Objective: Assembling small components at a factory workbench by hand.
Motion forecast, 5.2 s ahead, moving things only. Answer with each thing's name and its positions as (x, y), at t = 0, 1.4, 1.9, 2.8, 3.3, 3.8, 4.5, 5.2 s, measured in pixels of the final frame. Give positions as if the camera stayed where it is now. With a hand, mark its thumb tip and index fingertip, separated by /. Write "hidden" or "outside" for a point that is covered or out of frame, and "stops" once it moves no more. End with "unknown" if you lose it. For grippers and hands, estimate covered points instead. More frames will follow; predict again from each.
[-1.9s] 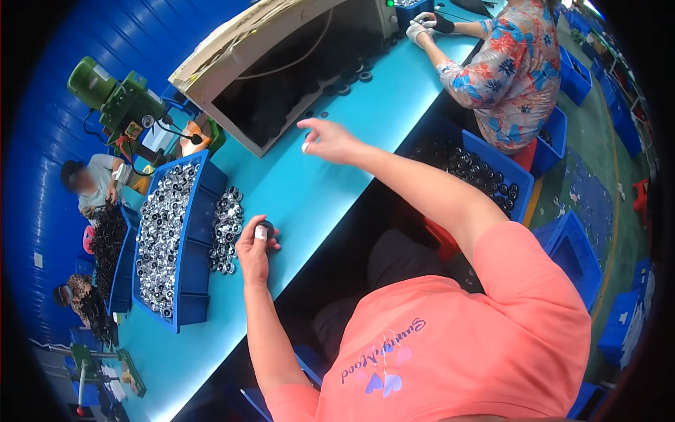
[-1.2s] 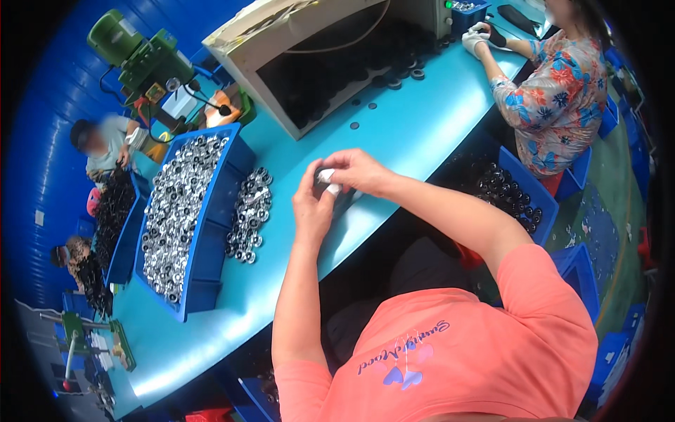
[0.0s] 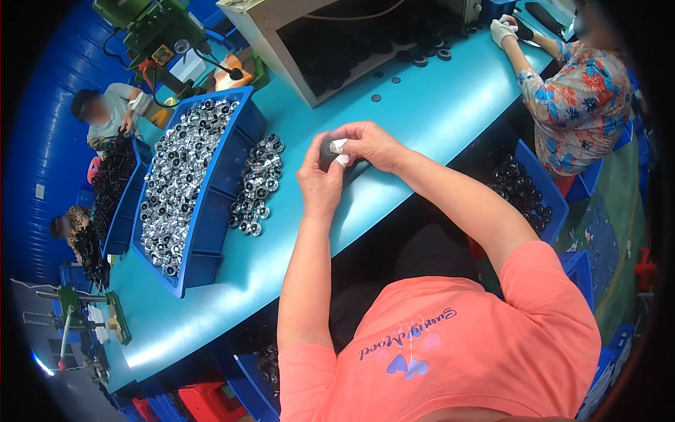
left hand: (344, 157)/(329, 135) (318, 376)/(300, 371) unknown
right hand: (338, 144)/(329, 142) (362, 142)/(354, 138) (359, 142)/(352, 137) (361, 141)/(354, 132) (354, 144)/(348, 137) (360, 143)/(352, 134) stops

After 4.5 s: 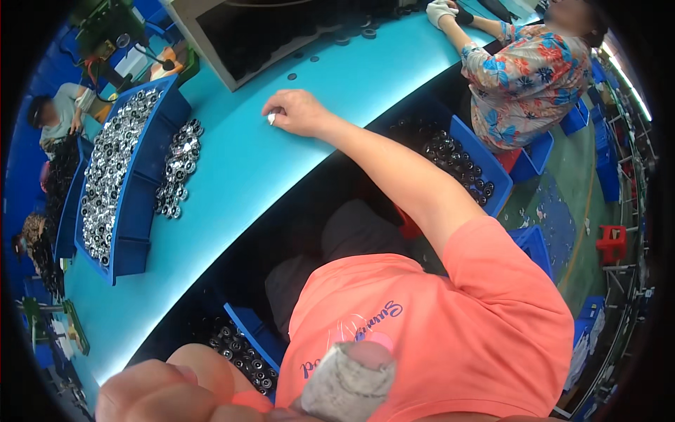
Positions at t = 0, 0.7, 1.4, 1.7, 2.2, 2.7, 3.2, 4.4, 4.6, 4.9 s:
left hand: (307, 419)/outside outside/(351, 419) outside (333, 411)/(311, 411) (339, 411)/(328, 416) outside (357, 371)/(328, 400) (311, 170)/(289, 182) (300, 165)/(282, 176) (275, 156)/(266, 170)
right hand: (273, 118)/(267, 114) (271, 119)/(265, 116) (276, 117)/(269, 113) (271, 119)/(265, 114) (267, 120)/(262, 115) (273, 118)/(266, 115) (274, 118)/(268, 114) (271, 117)/(265, 112) (272, 108)/(265, 105) (225, 54)/(220, 50)

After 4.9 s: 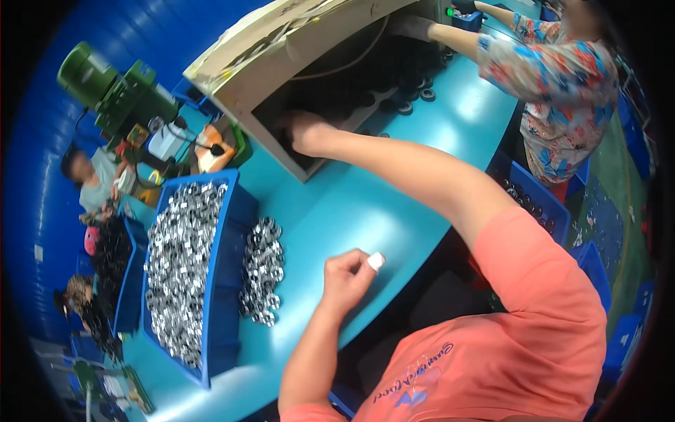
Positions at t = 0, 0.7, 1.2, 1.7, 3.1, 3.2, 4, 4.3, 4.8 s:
black rubber tire: hidden hidden hidden hidden (347, 191) (347, 189) (305, 239) (292, 237) (293, 235)
black rubber tire: hidden hidden hidden hidden (298, 204) (298, 204) (298, 204) (298, 205) (313, 193)
left hand: (378, 261)/(368, 273) (383, 273)/(375, 279) (354, 271)/(347, 278) (371, 266)/(364, 273) (334, 245)/(335, 254) (335, 244)/(336, 252) (297, 240)/(305, 225) (274, 241)/(284, 221) (275, 242)/(281, 222)
right hand: (289, 137)/(280, 132) (274, 91)/(273, 81) (272, 88)/(271, 72) (286, 145)/(282, 124) (349, 189)/(343, 172) (348, 189)/(343, 173) (316, 239)/(307, 226) (316, 224)/(297, 210) (326, 195)/(315, 192)

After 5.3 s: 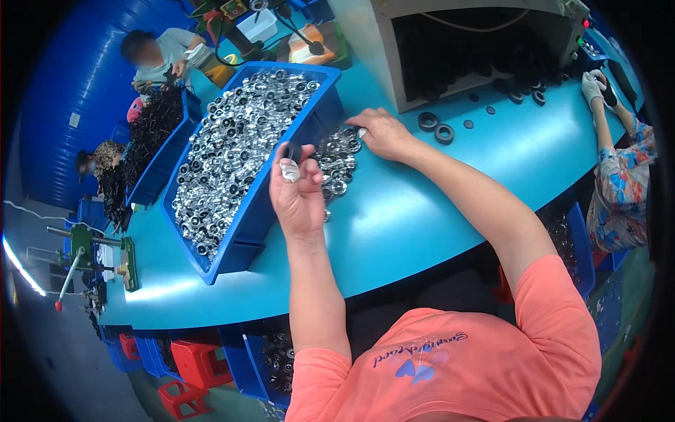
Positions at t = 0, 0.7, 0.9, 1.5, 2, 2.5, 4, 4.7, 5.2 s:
black rubber tire: (292, 154) (334, 154) (337, 156) (337, 156) (309, 160) (322, 158) (323, 156) (329, 158) (328, 159)
chrome wheel hub: hidden hidden hidden hidden (353, 150) (353, 125) (336, 151) (335, 157) (329, 161)
left hand: (281, 164)/(289, 143) (302, 156)/(338, 148) (308, 156)/(341, 152) (310, 155)/(333, 137) (283, 164)/(305, 141) (297, 159)/(317, 139) (305, 158)/(320, 138) (334, 152)/(331, 140) (333, 159)/(329, 144)
right hand: (365, 132)/(350, 126) (361, 149)/(353, 138) (360, 150)/(350, 139) (360, 152)/(353, 143) (359, 152)/(349, 140) (354, 137)/(353, 123) (348, 161)/(332, 140) (350, 160)/(335, 147) (356, 304)/(329, 312)

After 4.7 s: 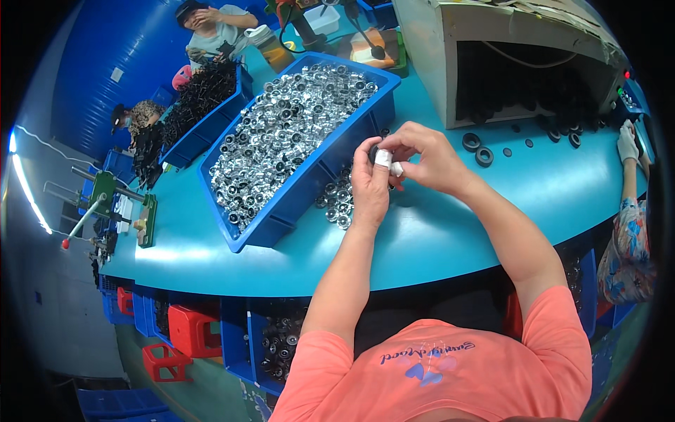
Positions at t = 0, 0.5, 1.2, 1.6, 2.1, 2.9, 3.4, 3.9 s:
black rubber tire: (379, 156) (377, 157) (384, 156) (383, 159) (382, 159) (383, 158) (388, 157) (392, 165)
left hand: (384, 152)/(382, 141) (382, 158)/(380, 143) (387, 154)/(386, 140) (382, 156)/(385, 143) (387, 157)/(387, 145) (384, 156)/(387, 144) (404, 166)/(391, 138) (394, 169)/(394, 146)
right hand: (397, 162)/(387, 147) (391, 286)/(368, 287) (397, 159)/(387, 152) (395, 162)/(385, 154) (397, 157)/(390, 159) (397, 156)/(388, 154) (394, 162)/(386, 150) (390, 162)/(387, 153)

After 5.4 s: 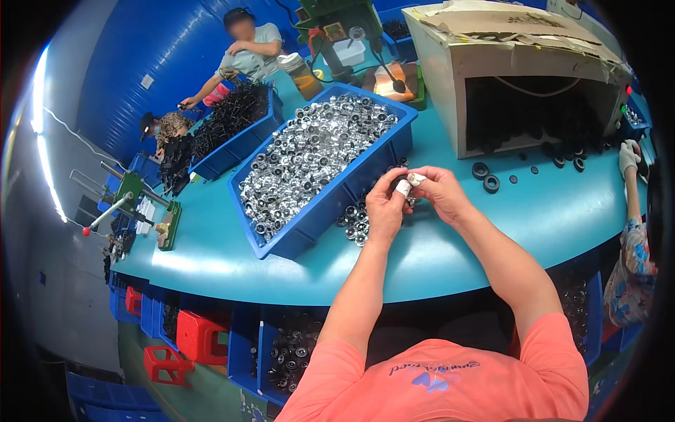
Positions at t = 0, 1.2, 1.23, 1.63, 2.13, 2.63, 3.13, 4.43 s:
black rubber tire: (402, 185) (403, 185) (403, 185) (405, 181) (400, 189) (287, 351) hidden hidden
black rubber tire: (491, 184) (491, 184) (491, 184) (491, 184) (491, 184) (482, 191) (469, 199) (389, 216)
chrome wheel hub: hidden hidden hidden (405, 181) (400, 189) (287, 351) hidden hidden
left hand: (405, 184)/(405, 170) (405, 182)/(409, 169) (405, 183)/(408, 170) (419, 191)/(405, 165) (411, 195)/(401, 176) (292, 359)/(281, 344) (404, 277)/(403, 253) (377, 223)/(383, 205)
right hand: (411, 178)/(405, 176) (412, 172)/(407, 178) (412, 173)/(407, 179) (414, 169)/(408, 175) (408, 174)/(404, 182) (455, 165)/(456, 156) (470, 212)/(472, 185) (423, 187)/(421, 175)

